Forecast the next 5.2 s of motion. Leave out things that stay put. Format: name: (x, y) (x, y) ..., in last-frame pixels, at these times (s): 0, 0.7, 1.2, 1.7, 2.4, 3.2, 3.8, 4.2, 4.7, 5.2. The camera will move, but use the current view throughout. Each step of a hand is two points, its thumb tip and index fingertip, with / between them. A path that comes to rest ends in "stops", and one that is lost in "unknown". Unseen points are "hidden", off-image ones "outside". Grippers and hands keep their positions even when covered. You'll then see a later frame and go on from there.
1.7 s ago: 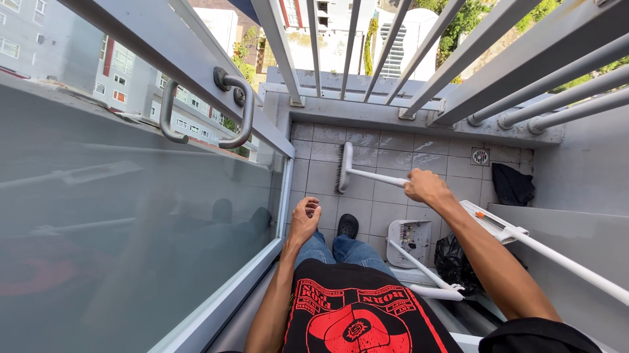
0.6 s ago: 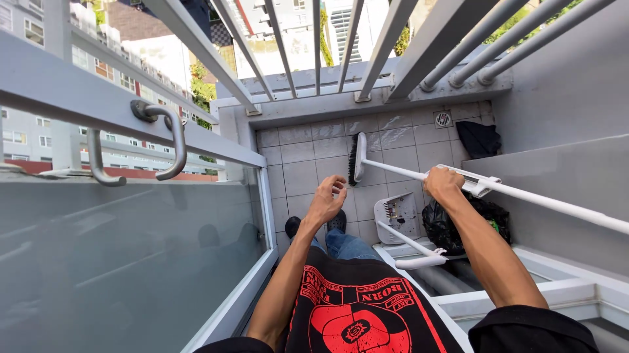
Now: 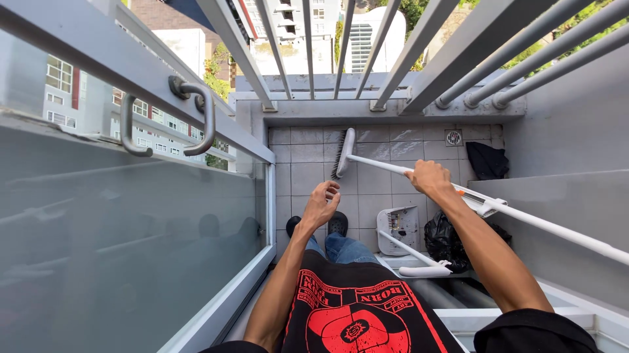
white broom with black bristles: (368, 162) (314, 181) (394, 179) (415, 168) (312, 183) (412, 179) (393, 178) (320, 184) (333, 191) (406, 190)
left hand: (338, 194)/(338, 187) (308, 199)/(307, 192) (369, 196)/(369, 189) (364, 202)/(363, 195) (316, 206)/(314, 201) (344, 201)/(343, 195) (331, 209)/(330, 203) (318, 212)/(318, 207) (317, 209)/(316, 203) (357, 204)/(356, 199)
right hand: (404, 173)/(420, 175) (362, 188)/(371, 185) (438, 199)/(448, 197) (446, 184)/(459, 183) (349, 184)/(359, 182) (456, 195)/(467, 193) (428, 186)/(438, 188) (363, 189)/(369, 185) (386, 201)/(396, 198) (458, 214)/(473, 213)

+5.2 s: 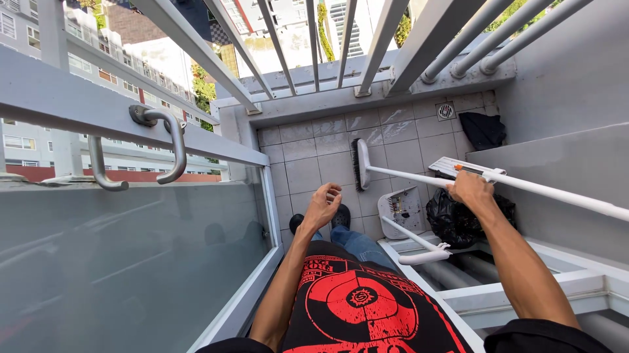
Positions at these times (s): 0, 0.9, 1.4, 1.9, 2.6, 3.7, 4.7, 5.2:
white broom with black bristles: (391, 172) (349, 178) (289, 215) (330, 217) (352, 217) (342, 219) (377, 189) (299, 229)
left hand: (340, 195)/(339, 189) (313, 213)/(313, 207) (290, 243)/(289, 235) (297, 257)/(298, 249) (302, 260)/(303, 252) (324, 246)/(324, 239) (338, 238)/(337, 230) (319, 247)/(318, 240)
right hand: (447, 187)/(462, 184) (374, 177)/(388, 173) (326, 219)/(339, 214) (378, 228)/(394, 222) (375, 221)/(389, 219) (396, 227)/(414, 224) (408, 199)/(425, 200) (338, 222)/(351, 217)

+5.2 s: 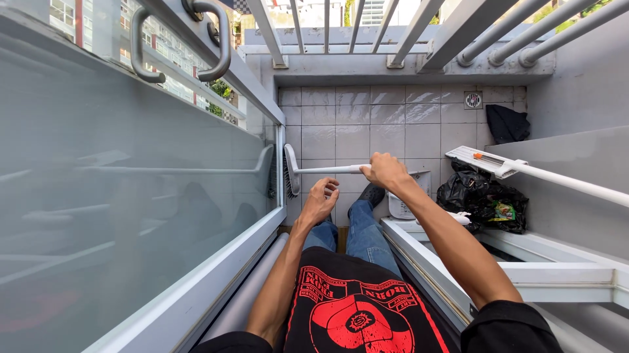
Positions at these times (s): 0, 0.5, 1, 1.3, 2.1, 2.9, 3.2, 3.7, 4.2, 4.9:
white broom with black bristles: (319, 171) (358, 167) (421, 147) (438, 132) (319, 168) (336, 175) (362, 166) (427, 151) (446, 126) (318, 172)
left hand: (338, 190)/(337, 184) (350, 187)/(350, 180) (370, 177)/(370, 170) (368, 177)/(367, 170) (329, 192)/(329, 184) (335, 194)/(335, 187) (356, 186)/(355, 179) (382, 177)/(383, 171) (377, 176)/(376, 169) (353, 195)/(348, 173)
right hand: (361, 169)/(373, 168) (406, 173)/(420, 172) (467, 158)/(480, 156) (458, 154)/(468, 156) (354, 166)/(369, 168) (386, 192)/(381, 182) (415, 189)/(411, 183) (473, 178)/(473, 179) (472, 157)/(473, 156) (356, 178)/(356, 171)

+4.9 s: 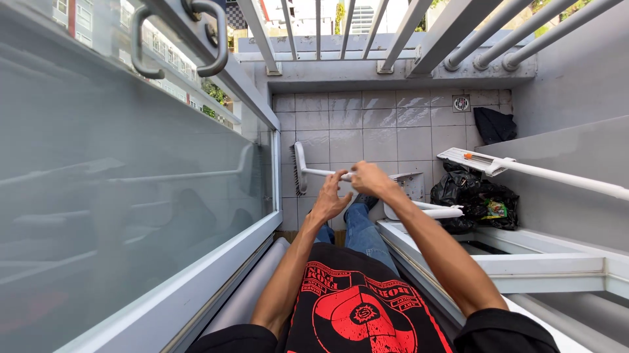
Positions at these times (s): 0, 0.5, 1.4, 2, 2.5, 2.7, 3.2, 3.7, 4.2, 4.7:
white broom with black bristles: (316, 172) (296, 205) (350, 254) (338, 244) (327, 240) (338, 249) (335, 248) (304, 234) (339, 251) (321, 246)
left hand: (351, 194)/(346, 172) (321, 213)/(322, 202) (336, 276)/(340, 267) (324, 265)/(323, 263) (330, 274)/(329, 272) (342, 281)/(341, 279) (323, 278)/(325, 273) (311, 272)/(311, 268) (339, 279)/(334, 278) (330, 284)/(331, 280)
right hand: (354, 177)/(354, 170) (311, 213)/(319, 206) (314, 264)/(314, 266) (313, 258)/(311, 271) (321, 262)/(314, 274) (327, 269)/(324, 282) (317, 267)/(315, 283) (302, 260)/(298, 276) (316, 270)/(317, 284) (323, 275)/(320, 293)

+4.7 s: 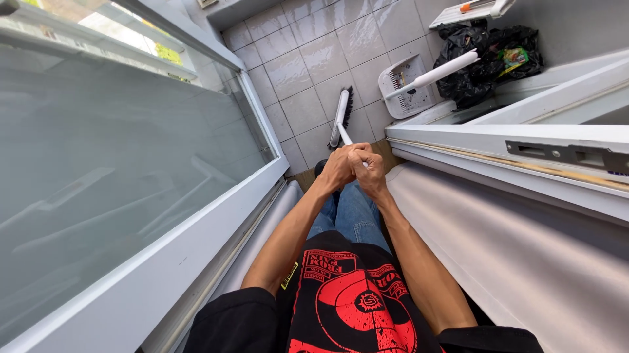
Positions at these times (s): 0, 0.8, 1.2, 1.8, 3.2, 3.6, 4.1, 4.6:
white broom with black bristles: (341, 127) (303, 149) (326, 157) (334, 107) (330, 121) (357, 68) (321, 70) (300, 91)
left hand: (364, 163)/(363, 159) (356, 131)/(349, 123) (356, 123)/(349, 121) (378, 95)/(372, 97) (376, 97)/(369, 100) (396, 76)/(397, 65) (369, 63)/(368, 58) (355, 84)/(354, 83)
right hand: (352, 152)/(356, 172) (345, 134)/(356, 147) (341, 131)/(354, 135) (350, 107)/(363, 113) (350, 95)/(362, 109) (372, 75)/(384, 88) (347, 70)/(359, 80) (335, 76)/(340, 88)

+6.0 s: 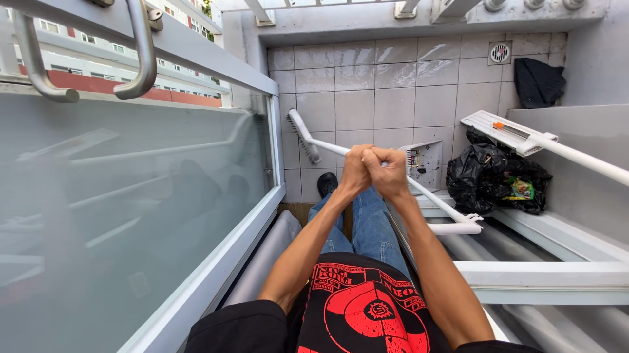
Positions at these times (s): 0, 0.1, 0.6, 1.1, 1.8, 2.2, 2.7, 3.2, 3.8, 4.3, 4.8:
white broom with black bristles: (320, 143) (313, 145) (380, 110) (414, 94) (300, 110) (363, 90) (436, 45) (337, 15) (408, 19) (493, 24) (469, 67)
left hand: (382, 157)/(375, 158) (373, 161)/(361, 163) (416, 156)/(410, 150) (433, 142)/(425, 146) (354, 135)/(349, 138) (411, 126)/(401, 126) (450, 102)/(437, 102) (386, 71)/(382, 67) (435, 78)/(428, 74) (510, 95)/(504, 86) (521, 114)/(520, 112)
right hand: (364, 152)/(368, 171) (356, 155)/(360, 174) (402, 136)/(409, 156) (399, 141)/(410, 155) (343, 121)/(345, 140) (409, 99)/(407, 121) (438, 73)/(443, 94) (381, 36)/(378, 52) (437, 39)/(437, 63) (518, 52)/(514, 76) (571, 81)/(550, 106)

